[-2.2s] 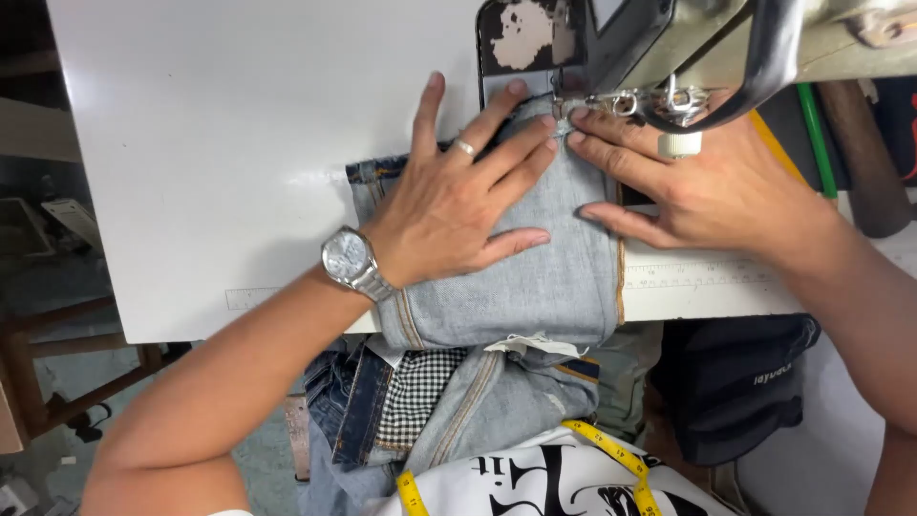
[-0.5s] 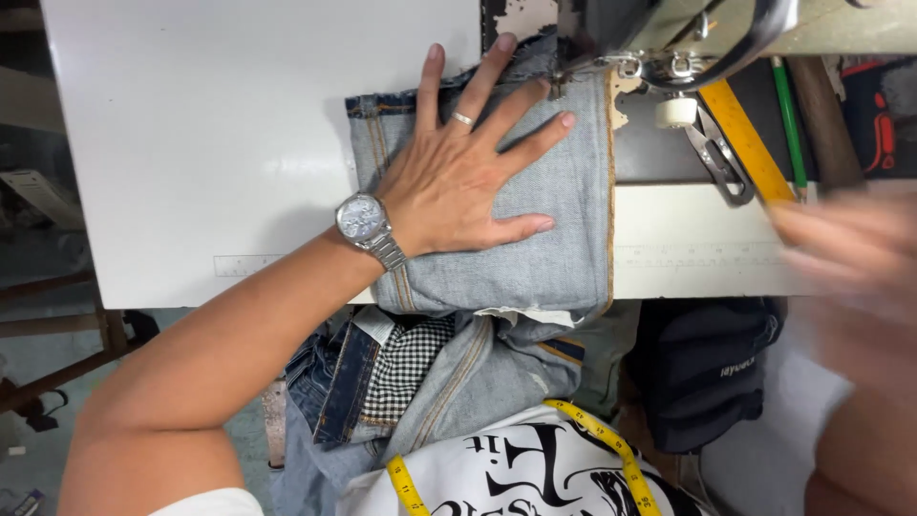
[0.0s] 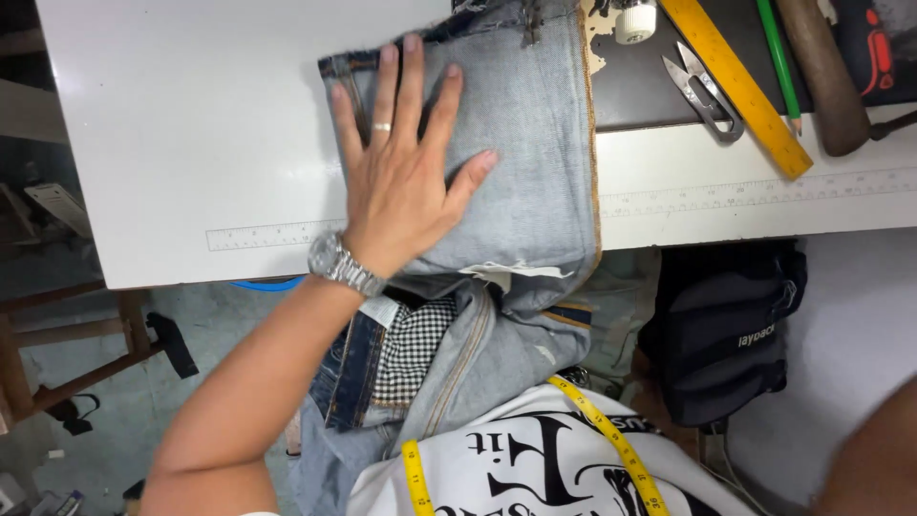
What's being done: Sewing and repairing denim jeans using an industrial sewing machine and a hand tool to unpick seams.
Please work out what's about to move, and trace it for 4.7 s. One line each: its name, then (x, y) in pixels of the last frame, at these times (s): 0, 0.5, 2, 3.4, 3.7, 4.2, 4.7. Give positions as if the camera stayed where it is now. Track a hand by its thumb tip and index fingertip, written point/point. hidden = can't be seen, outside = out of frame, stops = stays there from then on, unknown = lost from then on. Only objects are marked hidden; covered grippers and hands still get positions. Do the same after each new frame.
inside-out blue denim jeans: (480, 236) (469, 261) (447, 269) (444, 239) (445, 257) (435, 265) (433, 262)
left hand: (500, 151)/(460, 60) (502, 180)/(500, 108) (540, 201)/(556, 148) (338, 159)/(319, 152) (504, 175)/(522, 113) (516, 216)/(537, 131) (510, 246)/(538, 141)
right hand: (773, 280)/(756, 283) (534, 311)/(537, 331) (556, 239)/(545, 237) (548, 194)/(544, 199) (557, 224)/(539, 202) (544, 189)/(543, 99) (546, 197)/(539, 87)

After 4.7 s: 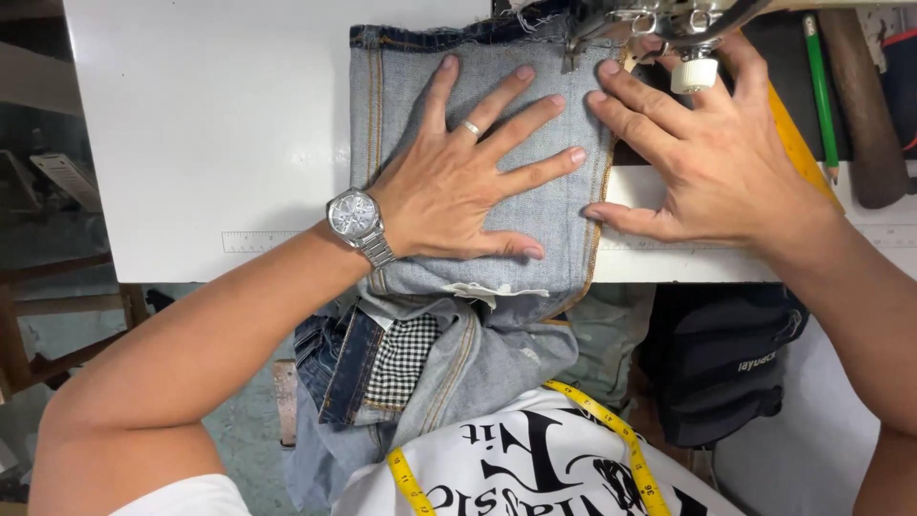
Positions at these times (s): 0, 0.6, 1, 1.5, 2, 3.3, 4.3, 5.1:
inside-out blue denim jeans: (466, 272) (454, 247) (454, 236) (458, 269) (446, 324) (466, 286) (454, 244) (468, 268)
left hand: (542, 260)/(584, 154) (542, 227)/(584, 121) (541, 204)/(582, 98) (375, 232)/(361, 203) (333, 316)/(312, 274) (544, 251)/(573, 157) (535, 230)/(578, 117) (445, 190)/(431, 126)
right hand: (584, 212)/(592, 98) (591, 180)/(595, 60) (596, 157)/(596, 38) (610, 318)/(604, 305) (538, 313)/(547, 310) (576, 216)/(583, 121) (583, 183)/(584, 70) (663, 238)/(658, 222)

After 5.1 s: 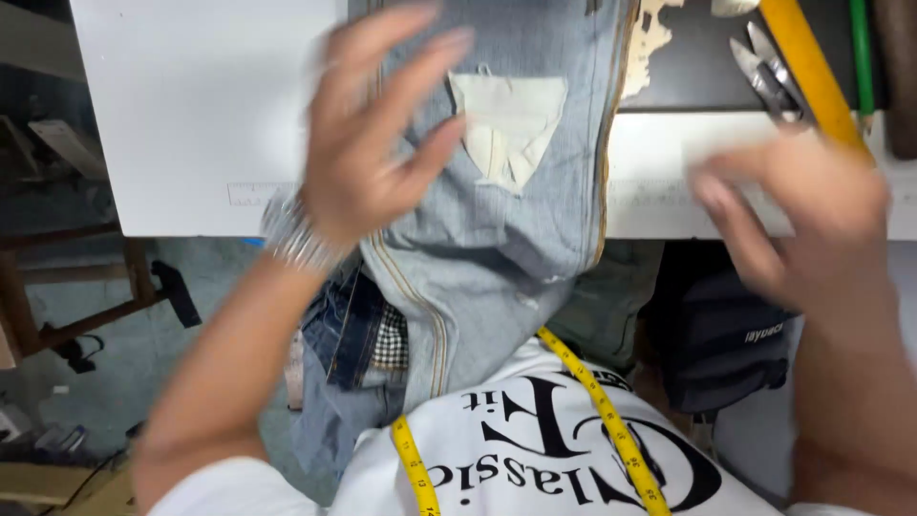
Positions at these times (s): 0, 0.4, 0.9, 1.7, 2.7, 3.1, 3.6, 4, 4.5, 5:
inside-out blue denim jeans: (480, 215) (463, 260) (473, 270) (467, 236) (461, 196) (457, 181) (454, 159) (452, 140) (448, 112) (450, 110)
left hand: (458, 131)/(444, 59) (348, 285)/(332, 240) (578, 195)/(605, 130) (551, 225)/(597, 119) (539, 198)/(597, 72) (547, 167)/(603, 38) unknown
right hand: (684, 188)/(679, 172) (550, 288)/(553, 276) (566, 306)/(578, 311) (618, 128)/(605, 64) (639, 89)/(610, 15) (652, 55)/outside outside outside/(767, 68) (589, 120)/(596, 75) (550, 125)/(561, 52)

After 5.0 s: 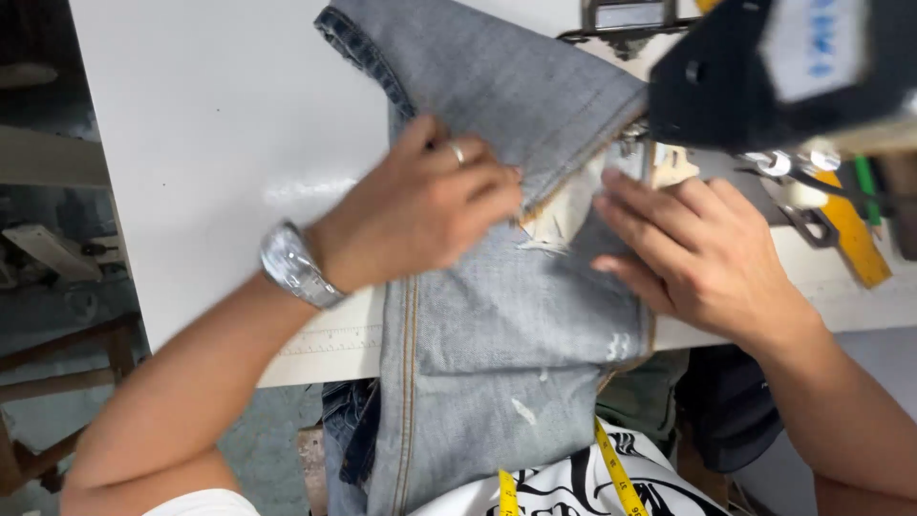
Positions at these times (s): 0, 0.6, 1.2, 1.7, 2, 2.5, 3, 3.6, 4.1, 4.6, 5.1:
inside-out blue denim jeans: (509, 272) (508, 375) (511, 363) (514, 361) (504, 353) (500, 335) (493, 310) (498, 346) (494, 352) (507, 376) (508, 336)
left hand: (499, 186)/(496, 196) (521, 290)/(519, 223) (587, 296)/(638, 245) (601, 348)/(633, 246) (595, 355)/(630, 237) (593, 332)/(630, 206) (592, 298)/(629, 171) (610, 311)/(634, 211) (599, 335)/(635, 240) (598, 351)/(613, 268) (598, 320)/(627, 209)
right hand: (593, 264)/(599, 204) (595, 402)/(590, 387) (629, 445)/(666, 454) (659, 227)/(633, 206) (667, 234)/(628, 205) (670, 213)/(630, 179) (678, 178)/(633, 134) (590, 396)/(573, 351) (567, 459)/(530, 421) (640, 344)/(648, 291) (646, 314)/(632, 267)

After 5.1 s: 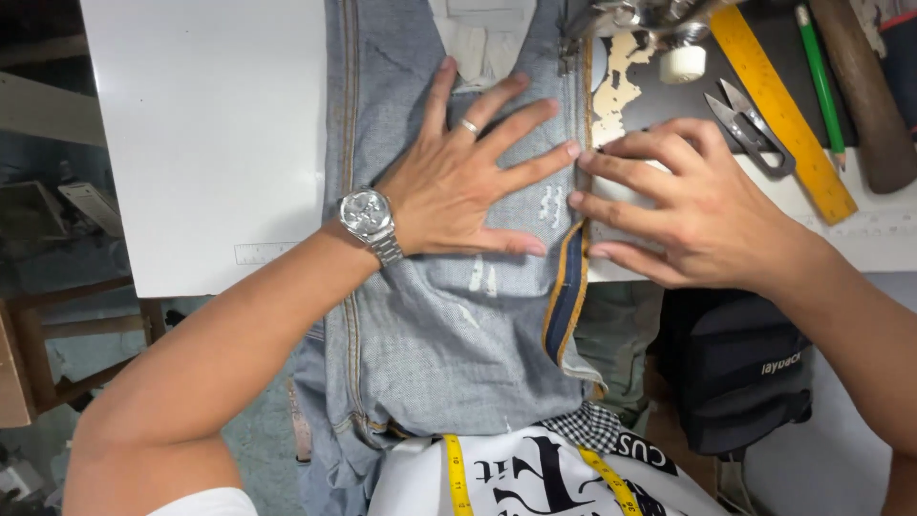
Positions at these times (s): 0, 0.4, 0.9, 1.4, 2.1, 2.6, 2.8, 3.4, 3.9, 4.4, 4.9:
inside-out blue denim jeans: (451, 265) (443, 252) (442, 240) (442, 235) (465, 286) (441, 289) (375, 299) (360, 183) (366, 199) (363, 170) (352, 148)
left hand: (541, 255)/(576, 144) (530, 267)/(580, 144) (531, 233)/(576, 111) (530, 193)/(574, 83) outside (216, 424)/(212, 423) unknown
right hand: (588, 250)/(574, 200) (594, 248)/(571, 197) (601, 224)/(574, 167) (592, 193)/(580, 135) (582, 307)/(581, 309) (598, 313)/(613, 317) (561, 335)/(568, 334) (566, 342)/(577, 352) (606, 143)/(576, 123) (599, 254)/(576, 238) (609, 240)/(571, 209)

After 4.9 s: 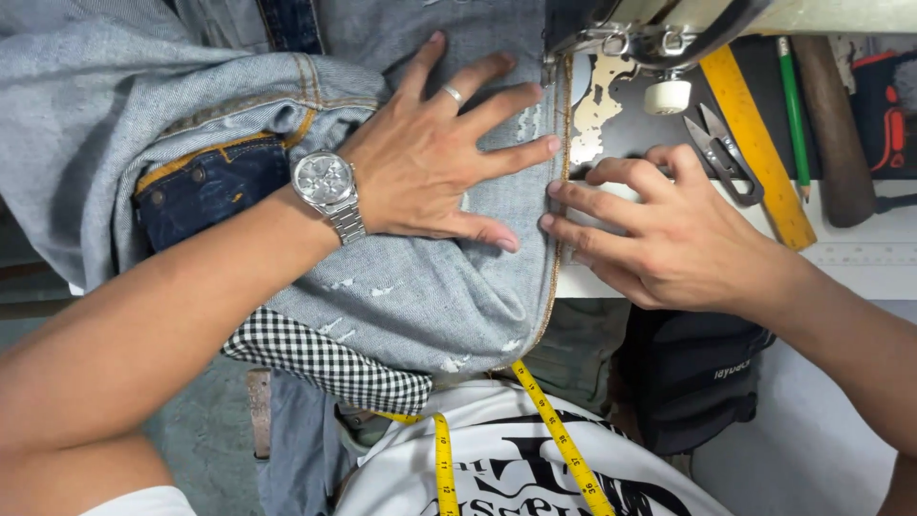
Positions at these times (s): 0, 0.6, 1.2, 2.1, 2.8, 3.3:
inside-out blue denim jeans: (315, 143) (310, 189) (299, 141) (298, 78) (285, 139) (290, 113)
left hand: (515, 253)/(554, 145) (503, 208)/(552, 109) (504, 259)/(555, 160) (496, 211)/(550, 116) (497, 269)/(545, 156) (501, 235)/(549, 126)
right hand: (583, 252)/(547, 220) (571, 233)/(545, 193) (577, 260)/(544, 222) (570, 225)/(544, 184) (578, 180)/(545, 134) (586, 143)/(553, 101)

